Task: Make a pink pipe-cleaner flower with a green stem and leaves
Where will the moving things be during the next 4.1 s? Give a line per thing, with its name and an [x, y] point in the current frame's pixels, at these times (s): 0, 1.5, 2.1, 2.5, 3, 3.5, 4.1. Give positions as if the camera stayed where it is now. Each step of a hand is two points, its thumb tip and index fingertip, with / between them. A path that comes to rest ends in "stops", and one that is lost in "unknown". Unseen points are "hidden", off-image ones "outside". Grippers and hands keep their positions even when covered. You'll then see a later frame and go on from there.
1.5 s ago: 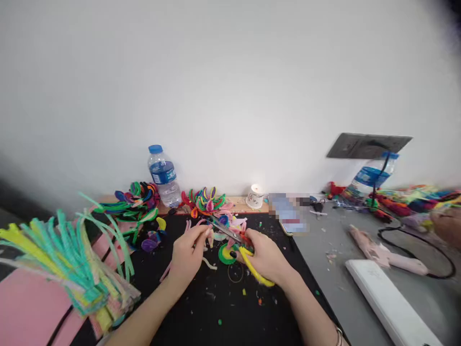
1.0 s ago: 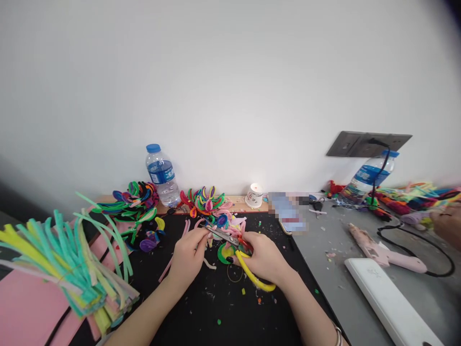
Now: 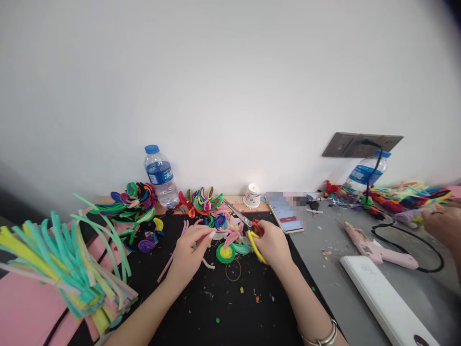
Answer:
scissors with yellow and red handles: [251, 229] [265, 227] stops
small pink pipe-cleaner petal: [215, 233] [229, 248] [231, 249] [232, 241] [236, 234] hidden hidden
light pink pipe cleaner: [187, 227] [187, 227] [187, 227] [187, 227] [185, 232] [192, 232] [213, 278]
darker pink pipe cleaner: [169, 261] [169, 261] [169, 261] [169, 261] [182, 232] [190, 233] [212, 278]
left hand: [212, 234]/[216, 234] [230, 248]/[227, 263] [233, 252]/[227, 270] [227, 249]/[228, 260] [184, 233]/[180, 232] [194, 226]/[194, 224] [228, 256]/[229, 256]
right hand: [254, 233]/[257, 234] [236, 239]/[238, 250] [233, 242]/[237, 259] [238, 237]/[235, 254] [241, 232]/[238, 224] [244, 231]/[241, 233] [232, 240]/[238, 245]

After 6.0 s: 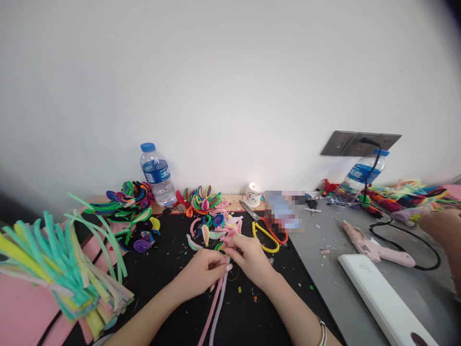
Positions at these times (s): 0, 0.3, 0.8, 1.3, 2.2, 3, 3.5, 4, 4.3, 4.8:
light pink pipe cleaner: [220, 299] [215, 300] [216, 301] [201, 305] [214, 271] [241, 254] [226, 256] [217, 248] [225, 257] [224, 251]
darker pink pipe cleaner: [215, 299] [208, 300] [212, 301] [198, 305] [212, 276] [209, 264] [223, 283] stops
left hand: [232, 264]/[218, 277] [231, 272]/[215, 283] [232, 274]/[223, 288] [230, 274]/[225, 292] [217, 238]/[218, 251] [206, 229]/[201, 218] [213, 234]/[217, 240] [210, 232]/[215, 235] [221, 242]/[227, 244] [222, 249]/[221, 267]
right hand: [226, 248]/[230, 256] [226, 252]/[231, 263] [226, 254]/[233, 264] [226, 261]/[235, 268] [217, 267]/[220, 268] [235, 237]/[235, 234] [228, 251]/[222, 251] [235, 235]/[232, 237] [235, 235]/[234, 239] [228, 242]/[228, 235]

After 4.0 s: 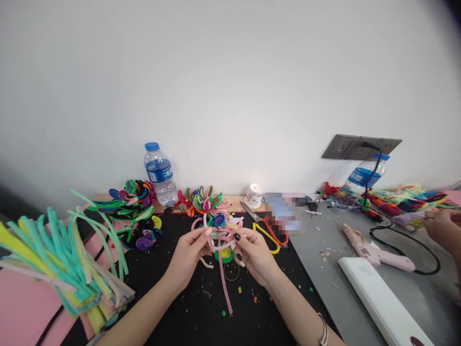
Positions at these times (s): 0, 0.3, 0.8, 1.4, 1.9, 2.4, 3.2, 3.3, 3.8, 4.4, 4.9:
light pink pipe cleaner: [218, 247] [227, 257] [226, 251] [228, 250] [228, 245] [226, 240] [194, 222] [200, 227] [204, 231] [218, 241] [215, 239]
darker pink pipe cleaner: [224, 283] [224, 283] [224, 283] [224, 283] [224, 283] [224, 283] [228, 256] [221, 249] [219, 245] [229, 259] [222, 249]
left hand: [212, 231]/[216, 234] [223, 242]/[228, 243] [223, 249]/[222, 267] [226, 252]/[227, 266] [225, 255]/[231, 238] [216, 244]/[225, 242] [196, 222]/[203, 220] [201, 224]/[206, 216] [194, 225]/[207, 214] [218, 239]/[227, 231] [218, 240]/[221, 255]
right hand: [237, 235]/[233, 237] [236, 234]/[235, 239] [229, 241]/[230, 235] [232, 236]/[236, 244] [239, 229]/[242, 239] [238, 232]/[241, 243] [229, 251]/[226, 252] [227, 251]/[225, 253] [227, 253]/[228, 257] [223, 250]/[223, 253] [224, 250]/[226, 248]

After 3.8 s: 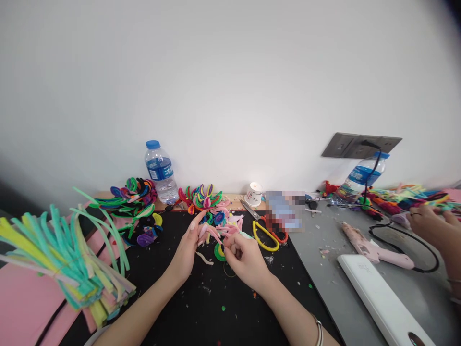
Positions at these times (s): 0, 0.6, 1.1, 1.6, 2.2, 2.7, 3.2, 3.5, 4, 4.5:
light pink pipe cleaner: [204, 228] [218, 238] [215, 236] [216, 236] [225, 254] [226, 237] stops
darker pink pipe cleaner: [219, 241] [228, 255] [222, 245] [226, 240] [228, 251] [228, 240] stops
left hand: [194, 221]/[207, 211] [217, 236]/[227, 228] [218, 237]/[221, 251] [218, 247]/[216, 266] [220, 263]/[212, 279] [221, 246]/[220, 248] [217, 242]/[211, 246] [219, 248]/[214, 255] [216, 241]/[212, 251] [216, 244]/[213, 252]
right hand: [227, 249]/[228, 254] [222, 247]/[223, 250] [223, 246]/[226, 245] [232, 236]/[235, 239] [227, 241]/[229, 241] [239, 227]/[242, 233] [237, 229]/[236, 227] [237, 229]/[236, 228] [236, 228]/[240, 234] [239, 226]/[243, 233]

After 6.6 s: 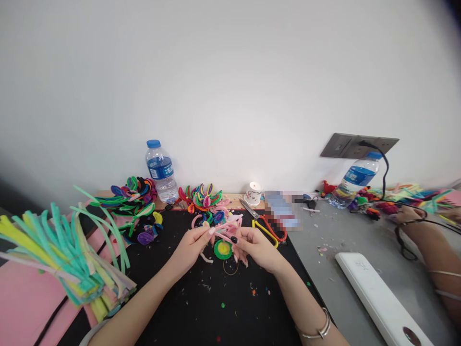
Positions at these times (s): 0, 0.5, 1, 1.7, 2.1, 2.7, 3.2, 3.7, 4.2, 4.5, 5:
light pink pipe cleaner: [223, 236] [227, 245] [229, 242] [229, 243] [230, 239] [225, 243] [230, 244] [224, 232] [223, 248] [225, 243] [226, 250]
darker pink pipe cleaner: [229, 235] [230, 237] [236, 243] [233, 259] [240, 263] [236, 257] [234, 258] [236, 243] [221, 243] [222, 238] [216, 250]
left hand: [214, 229]/[211, 245] [219, 235]/[212, 252] [224, 241]/[221, 254] [225, 250]/[221, 266] [228, 248]/[225, 262] [222, 244]/[218, 258] [225, 247]/[221, 262] [224, 240]/[230, 250] [221, 236]/[225, 232] [219, 235]/[224, 229] [222, 238]/[225, 242]
right hand: [232, 238]/[239, 248] [231, 240]/[229, 230] [226, 244]/[232, 249] [224, 253]/[226, 260] [226, 245]/[230, 257] [227, 250]/[225, 237] [227, 245]/[226, 255] [236, 228]/[235, 243] [224, 246]/[225, 238] [228, 240]/[227, 238] [229, 240]/[226, 239]

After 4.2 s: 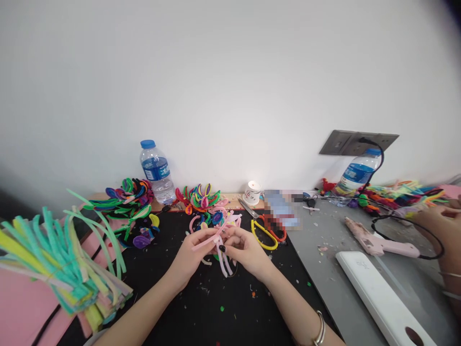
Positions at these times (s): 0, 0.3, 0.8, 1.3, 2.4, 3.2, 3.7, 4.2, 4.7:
light pink pipe cleaner: [222, 250] [223, 245] [225, 252] [222, 234] [225, 236] [225, 231] [224, 236] [224, 236] [227, 233]
darker pink pipe cleaner: [220, 245] [220, 240] [214, 253] [215, 250] [228, 238] [225, 237] [226, 242] [224, 240] [228, 238]
left hand: [219, 238]/[224, 234] [217, 237]/[222, 231] [220, 240]/[224, 244] [218, 236]/[218, 241] [218, 240]/[220, 241] [216, 237]/[218, 233] [220, 244]/[224, 235] [218, 242]/[222, 236] [215, 242]/[222, 239]
right hand: [222, 249]/[223, 240] [226, 243]/[226, 239] [227, 242]/[225, 241] [246, 223]/[248, 224] [238, 228]/[245, 241] [234, 231]/[233, 232] [235, 229]/[238, 235] [232, 231]/[235, 237] [237, 227]/[239, 235]

